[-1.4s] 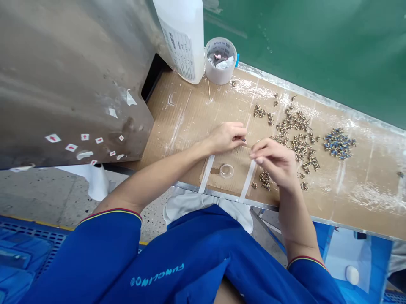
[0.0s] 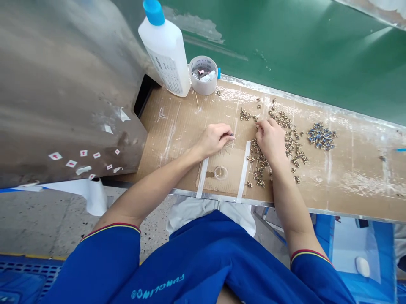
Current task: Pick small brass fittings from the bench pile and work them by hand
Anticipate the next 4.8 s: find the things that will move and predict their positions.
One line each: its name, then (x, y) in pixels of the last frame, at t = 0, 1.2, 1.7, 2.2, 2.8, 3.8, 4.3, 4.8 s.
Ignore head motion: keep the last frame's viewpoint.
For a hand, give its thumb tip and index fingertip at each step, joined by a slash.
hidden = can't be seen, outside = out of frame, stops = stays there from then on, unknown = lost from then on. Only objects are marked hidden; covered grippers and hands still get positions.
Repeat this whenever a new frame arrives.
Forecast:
small blue bead part: (232, 135) (234, 142) stops
small brass fitting: (257, 123) (236, 141) (236, 141) (234, 145) (238, 139) (236, 143) (238, 138) (237, 142)
left hand: (232, 136)/(228, 140) (235, 144)/(229, 148) (233, 145)/(227, 149) (232, 148)/(227, 151) (234, 142)/(232, 145) (232, 146)/(226, 151) (236, 142)/(231, 146) (233, 144)/(230, 149)
right hand: (259, 130)/(251, 126) (235, 143)/(235, 143) (234, 144)/(235, 145) (234, 148)/(235, 150) (236, 139)/(237, 141) (233, 147)/(238, 149) (238, 140)/(238, 141) (233, 142)/(237, 147)

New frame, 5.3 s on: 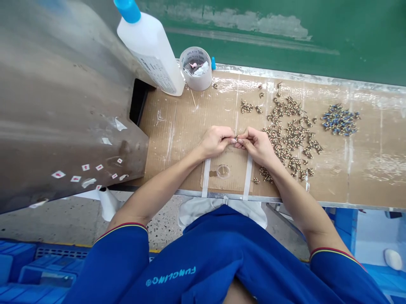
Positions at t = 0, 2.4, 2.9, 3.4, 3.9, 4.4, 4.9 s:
small blue bead part: hidden hidden (217, 138) (232, 130) stops

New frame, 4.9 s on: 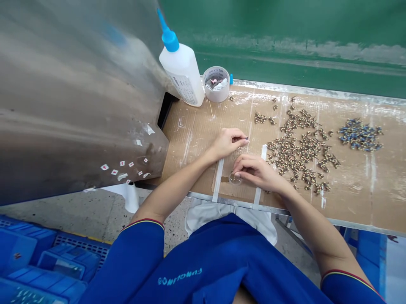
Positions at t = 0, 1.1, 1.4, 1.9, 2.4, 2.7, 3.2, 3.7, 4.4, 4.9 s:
thin wooden toothpick: (233, 175) (258, 142) (257, 142) (257, 143) (256, 151) (233, 176) stops
small brass fitting: hidden hidden hidden hidden hidden hidden (271, 118) (270, 127) (265, 129) (262, 133)
right hand: (233, 173)/(234, 178) (265, 137)/(265, 138) (262, 137)/(262, 139) (261, 139)/(260, 142) (262, 150)/(261, 153) (235, 177)/(233, 181) (273, 122)/(270, 119) (273, 133)/(268, 130) (266, 132)/(265, 131) (261, 134)/(262, 137)

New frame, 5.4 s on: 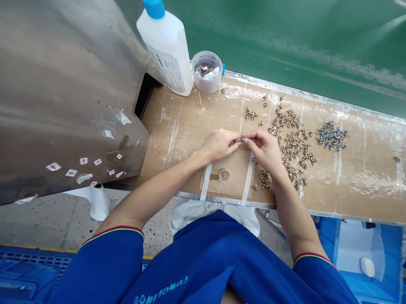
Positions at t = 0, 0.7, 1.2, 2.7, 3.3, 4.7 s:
right hand: (242, 141)/(242, 140) (240, 142)/(242, 143) (240, 146)/(243, 148) (240, 147)/(242, 149) (241, 141)/(246, 142) (241, 142)/(244, 144)

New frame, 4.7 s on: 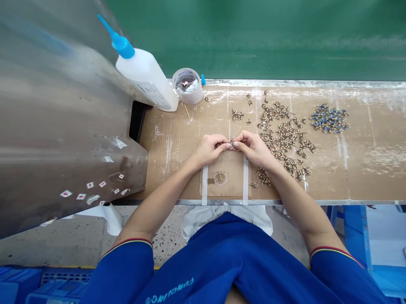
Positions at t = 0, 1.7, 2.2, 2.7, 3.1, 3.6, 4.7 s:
right hand: (228, 144)/(234, 145) (342, 109)/(336, 110) (311, 113)/(307, 113) (319, 115)/(318, 115) (302, 113)/(299, 112) (265, 129)/(261, 130) (222, 174)/(219, 171)

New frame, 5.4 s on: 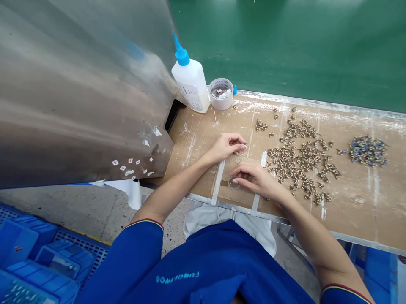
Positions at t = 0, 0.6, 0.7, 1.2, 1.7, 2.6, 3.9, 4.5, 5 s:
thin wooden toothpick: (233, 182) (226, 182) (229, 180) (234, 182) (258, 151) (255, 150) (235, 179) (237, 179) (256, 150)
left hand: (249, 149)/(242, 148) (248, 150)/(244, 150) (248, 150)/(244, 150) (247, 150)/(244, 151) (250, 154)/(245, 156) stops
right hand: (231, 179)/(229, 181) (226, 180)/(224, 180) (228, 178)/(228, 181) (232, 180)/(237, 185) (265, 145)/(266, 149) (259, 145)/(260, 148) (236, 178)/(239, 183) (238, 173)/(241, 178) (263, 147)/(263, 150)

